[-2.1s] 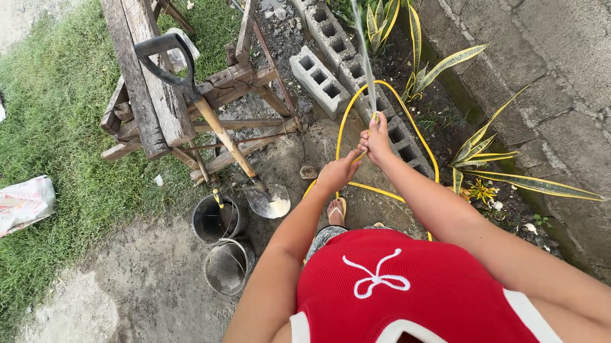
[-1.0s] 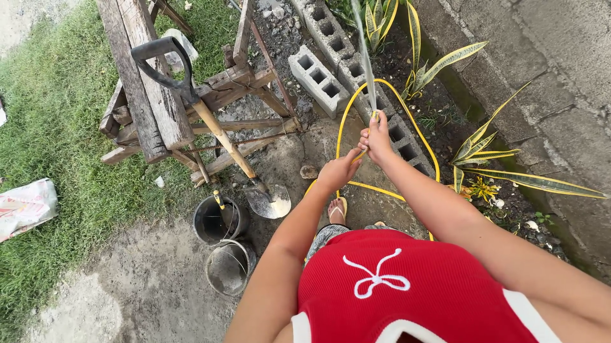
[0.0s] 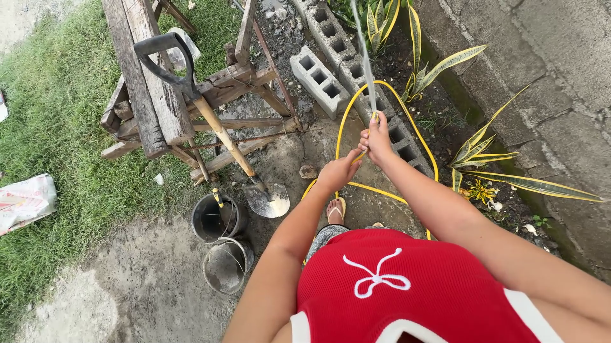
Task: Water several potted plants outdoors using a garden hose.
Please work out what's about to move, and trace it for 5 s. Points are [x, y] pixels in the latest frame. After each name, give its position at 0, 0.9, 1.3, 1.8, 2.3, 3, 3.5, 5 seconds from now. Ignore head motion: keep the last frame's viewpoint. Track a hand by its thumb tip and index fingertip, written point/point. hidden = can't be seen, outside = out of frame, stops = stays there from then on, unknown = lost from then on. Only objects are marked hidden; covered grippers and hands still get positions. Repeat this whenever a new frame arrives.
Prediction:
yellow garden hose: [360, 155] [359, 157] [358, 159] [344, 163] [317, 143] [331, 176] [333, 184] [259, 267]
left hand: [360, 164]/[359, 151] [359, 165]/[358, 152] [355, 167]/[356, 154] [324, 183]/[327, 170] [308, 155]/[310, 144] [348, 118]/[349, 119] [324, 164]/[341, 183] [269, 273]/[268, 270]
right hand: [373, 119]/[373, 112] [372, 121]/[373, 113] [371, 124]/[371, 118] [365, 129]/[361, 129] [326, 122]/[314, 136] [326, 156]/[321, 174] [362, 149]/[352, 156] [262, 278]/[265, 276]

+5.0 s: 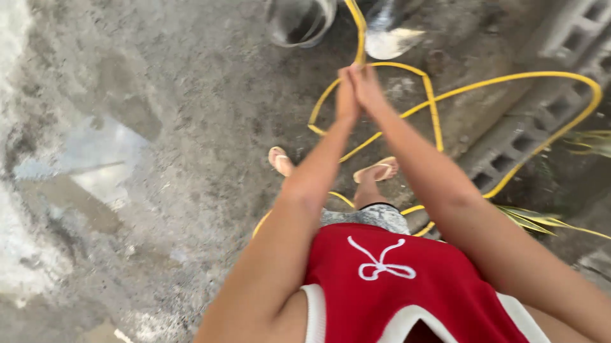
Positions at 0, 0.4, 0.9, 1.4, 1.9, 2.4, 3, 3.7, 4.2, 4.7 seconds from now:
yellow garden hose: [360, 55] [298, 13] [276, 28] outside outside outside outside outside outside outside
left hand: [359, 72]/[354, 69] [242, 51]/[242, 43] [172, 18]/[175, 16] outside outside outside outside outside outside outside
right hand: [355, 65]/[348, 68] [299, 21]/[307, 26] [278, 31]/[289, 36] outside outside outside outside outside outside outside

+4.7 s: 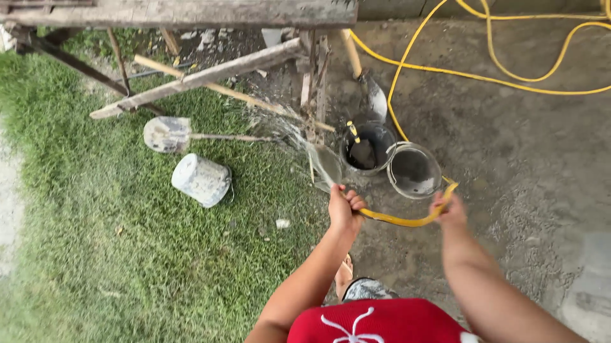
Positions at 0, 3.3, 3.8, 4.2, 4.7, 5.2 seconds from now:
yellow garden hose: [406, 222] [5, 58] outside outside [64, 1] [66, 31]
left hand: [337, 184]/[342, 190] outside outside outside outside outside

